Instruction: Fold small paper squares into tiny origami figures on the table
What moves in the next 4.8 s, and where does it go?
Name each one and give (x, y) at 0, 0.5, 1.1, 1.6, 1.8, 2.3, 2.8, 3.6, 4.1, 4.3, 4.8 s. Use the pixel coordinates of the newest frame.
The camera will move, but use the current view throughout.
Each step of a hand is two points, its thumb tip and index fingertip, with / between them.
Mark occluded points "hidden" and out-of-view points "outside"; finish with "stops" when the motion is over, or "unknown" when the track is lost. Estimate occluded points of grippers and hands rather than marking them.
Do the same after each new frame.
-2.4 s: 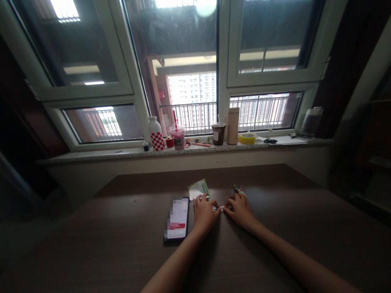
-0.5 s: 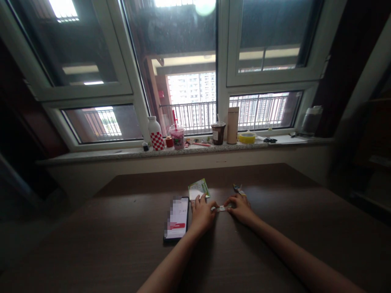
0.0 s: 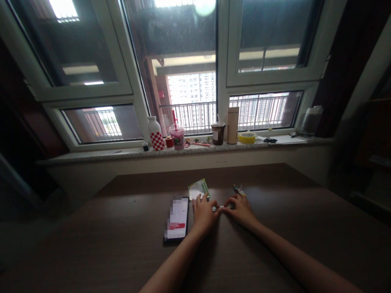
small folded white and green origami paper: (221, 208) (221, 208) (221, 209) (221, 209) (221, 208) (222, 209) (221, 209) (221, 208) (220, 205) (222, 200) (221, 204)
left hand: (221, 208)/(218, 208) (220, 210)/(219, 208) (215, 211)/(218, 208) (221, 209)/(218, 209) (222, 207)/(218, 208) (219, 211)/(218, 208) (215, 212)/(218, 208) (216, 205)/(219, 207) (216, 203)/(219, 203) (217, 203)/(215, 197) (218, 203)/(219, 204)
right hand: (222, 208)/(225, 206) (223, 209)/(224, 206) (228, 210)/(223, 205) (222, 209)/(223, 206) (222, 209)/(224, 206) (226, 210)/(223, 204) (228, 210)/(224, 204) (223, 205)/(222, 205) (222, 204)/(223, 206) (224, 199)/(224, 201) (222, 203)/(223, 204)

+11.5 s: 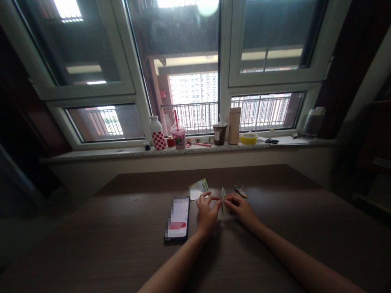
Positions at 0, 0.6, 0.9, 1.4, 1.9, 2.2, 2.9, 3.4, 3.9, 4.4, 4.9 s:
small folded white and green origami paper: (223, 201) (224, 199) (224, 198) (223, 199) (223, 199) (223, 200) (223, 201) (222, 202) (222, 203) (222, 205) (223, 209)

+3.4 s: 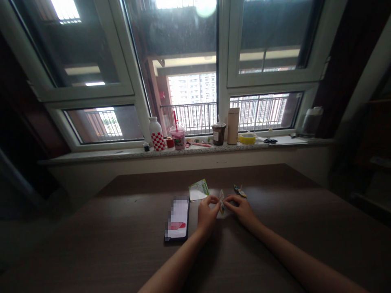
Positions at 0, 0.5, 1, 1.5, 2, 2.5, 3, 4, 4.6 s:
small folded white and green origami paper: (222, 202) (222, 203) (221, 205) (223, 209) (223, 211) (223, 211) (224, 211) (225, 212) (222, 211)
left hand: (219, 202)/(220, 202) (219, 205)/(220, 202) (221, 203)/(219, 200) (221, 209)/(221, 205) stops
right hand: (224, 202)/(224, 203) (223, 202)/(229, 200) (222, 204)/(227, 200) (224, 208)/(225, 202) stops

